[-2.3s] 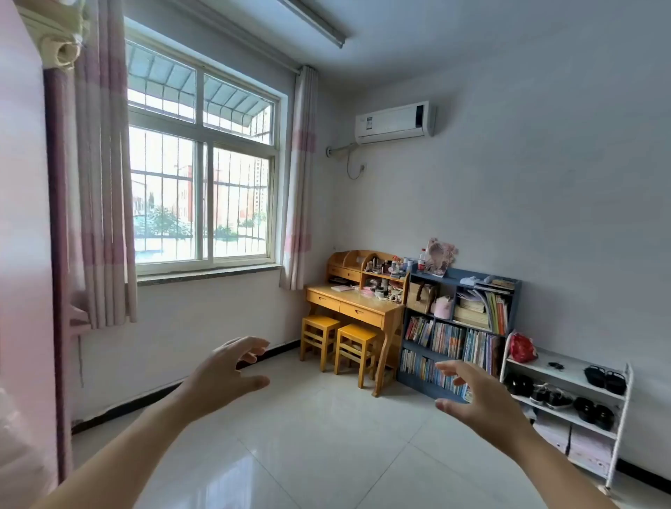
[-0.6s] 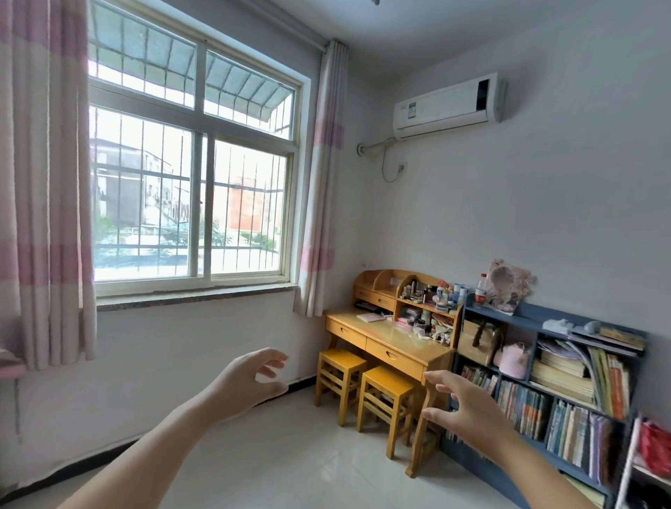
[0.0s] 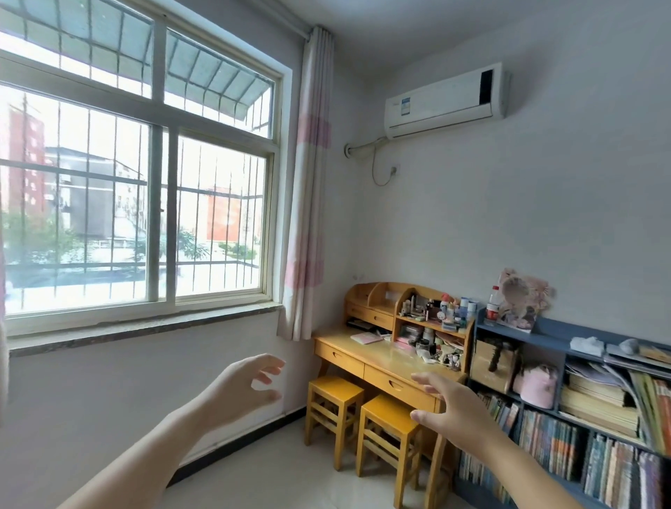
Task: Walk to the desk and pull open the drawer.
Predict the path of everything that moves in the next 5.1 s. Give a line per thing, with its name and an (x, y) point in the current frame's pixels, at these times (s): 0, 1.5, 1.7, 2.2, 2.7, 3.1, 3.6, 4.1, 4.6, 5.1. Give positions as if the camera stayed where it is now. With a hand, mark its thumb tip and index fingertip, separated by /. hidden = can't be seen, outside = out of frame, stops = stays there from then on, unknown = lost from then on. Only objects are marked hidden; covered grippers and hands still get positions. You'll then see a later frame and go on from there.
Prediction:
left hand: (279, 391)/(284, 361) (292, 310)/(296, 298) (288, 302)/(292, 291) (283, 298)/(287, 291) (297, 292)/(302, 288) (310, 290)/(314, 285) (318, 292)/(322, 288) (327, 312)/(330, 309) (325, 341)/(326, 344) (327, 352)/(327, 353)
right hand: (406, 409)/(406, 370) (353, 314)/(354, 301) (341, 309)/(343, 297) (328, 308)/(331, 298) (333, 306)/(335, 297) (339, 301)/(342, 292) (341, 307)/(345, 301) (338, 325)/(343, 321) (335, 354)/(338, 359) (343, 365)/(348, 373)

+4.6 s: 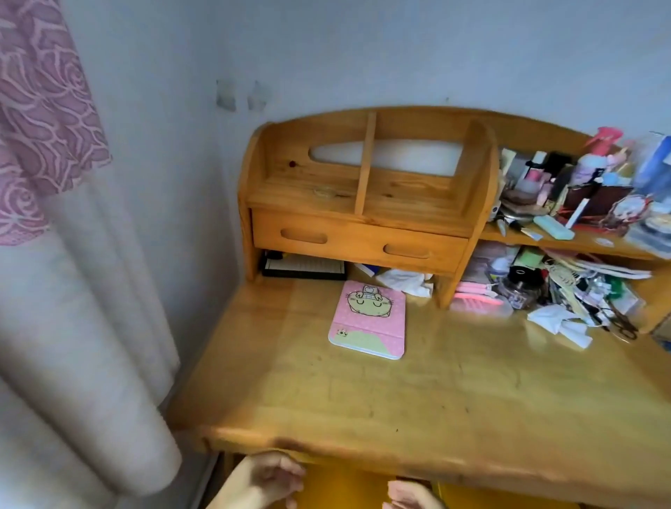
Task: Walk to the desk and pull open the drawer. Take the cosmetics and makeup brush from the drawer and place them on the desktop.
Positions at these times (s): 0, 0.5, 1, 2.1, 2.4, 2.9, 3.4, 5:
wide wooden desk drawer: (330, 461) (330, 461) (336, 455) (333, 489) (333, 497) (333, 498) outside outside
left hand: (298, 489)/(299, 485) (285, 457)/(280, 455) (276, 446)/(281, 444) (257, 490)/(262, 492) (251, 508)/outside outside outside outside
right hand: outside/(382, 507) (379, 483)/(392, 482) (385, 470)/(388, 465) outside outside outside outside outside

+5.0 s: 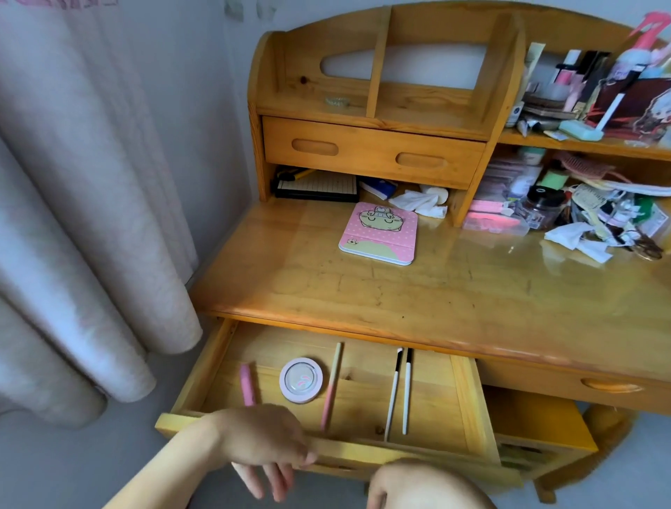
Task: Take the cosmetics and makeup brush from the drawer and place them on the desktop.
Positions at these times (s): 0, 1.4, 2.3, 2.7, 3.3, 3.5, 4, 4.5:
pink lipstick tube: (247, 385) hidden (260, 332) (273, 292) (279, 273) stops
round pink powder compact: (301, 379) (301, 375) (302, 366) (308, 314) (332, 284) (324, 280) stops
left hand: (318, 449)/(307, 463) (253, 389)/(243, 367) (259, 340)/(275, 313) (271, 299)/(274, 272) (284, 272)/(283, 270) (283, 271)/(282, 272) (284, 270)/(276, 270) (338, 358)/(353, 348)
right hand: (380, 475)/(372, 471) (301, 399)/(305, 352) (293, 386)/(305, 367) (299, 336)/(310, 314) (320, 296)/(344, 261) (314, 293)/(336, 259) (310, 295)/(331, 259) (364, 329)/(356, 318)

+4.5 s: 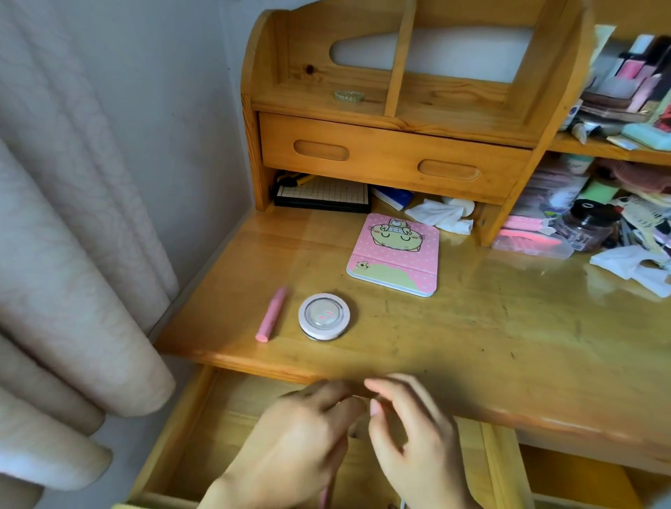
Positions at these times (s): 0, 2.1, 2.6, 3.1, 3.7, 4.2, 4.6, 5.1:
pink and cream makeup pencil: (326, 495) (347, 453) (386, 405) (413, 344) (416, 323) (416, 323) (402, 318) (402, 318)
pair of white makeup brushes: hidden (429, 475) (472, 438) (516, 399) (477, 338) (473, 340) (471, 341) (460, 336)
left hand: (344, 435)/(363, 419) (344, 440)/(341, 455) (373, 400)/(384, 402) (400, 340)/(398, 330) (399, 334)/(399, 325) (401, 334)/(398, 326) (389, 320)/(386, 308) (325, 326)/(320, 291)
right hand: (379, 399)/(368, 383) (415, 459)/(417, 461) unknown

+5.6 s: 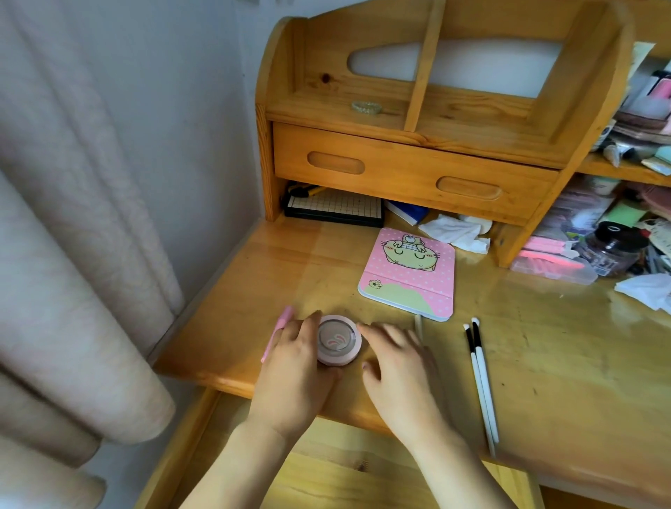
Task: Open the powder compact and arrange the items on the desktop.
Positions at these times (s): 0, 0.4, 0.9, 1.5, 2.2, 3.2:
left hand: (337, 365)/(323, 309) (322, 358)/(337, 318) (320, 343)/(326, 306) (324, 340)/(318, 298) (317, 363)/(312, 302) (318, 350)/(322, 306)
right hand: (365, 370)/(355, 329) (351, 379)/(340, 355) (372, 397)/(353, 367) (361, 371)/(345, 350) (355, 309)/(340, 291) (405, 302)/(397, 276)

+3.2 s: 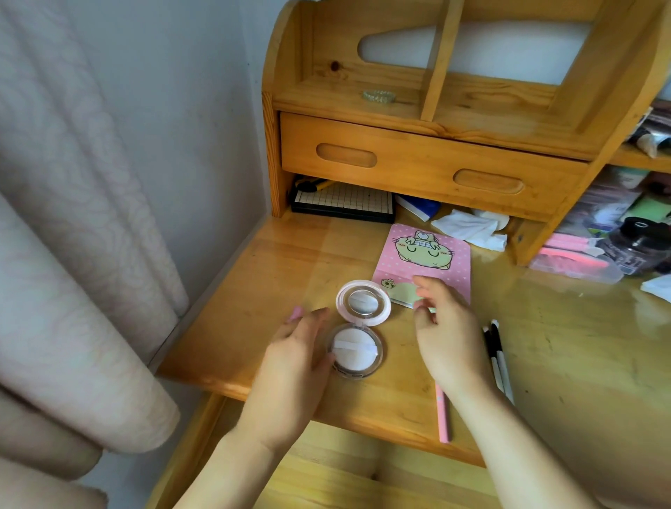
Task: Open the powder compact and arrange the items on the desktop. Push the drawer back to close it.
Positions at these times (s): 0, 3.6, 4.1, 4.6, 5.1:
wide wooden desk drawer: (351, 472) (352, 502) (357, 480) (365, 462) (364, 460)
left hand: (330, 354)/(334, 308) outside outside/(357, 499) (345, 499)/(356, 455) outside/(340, 500)
right hand: (421, 303)/(413, 275) outside outside (405, 508)/(404, 465) outside

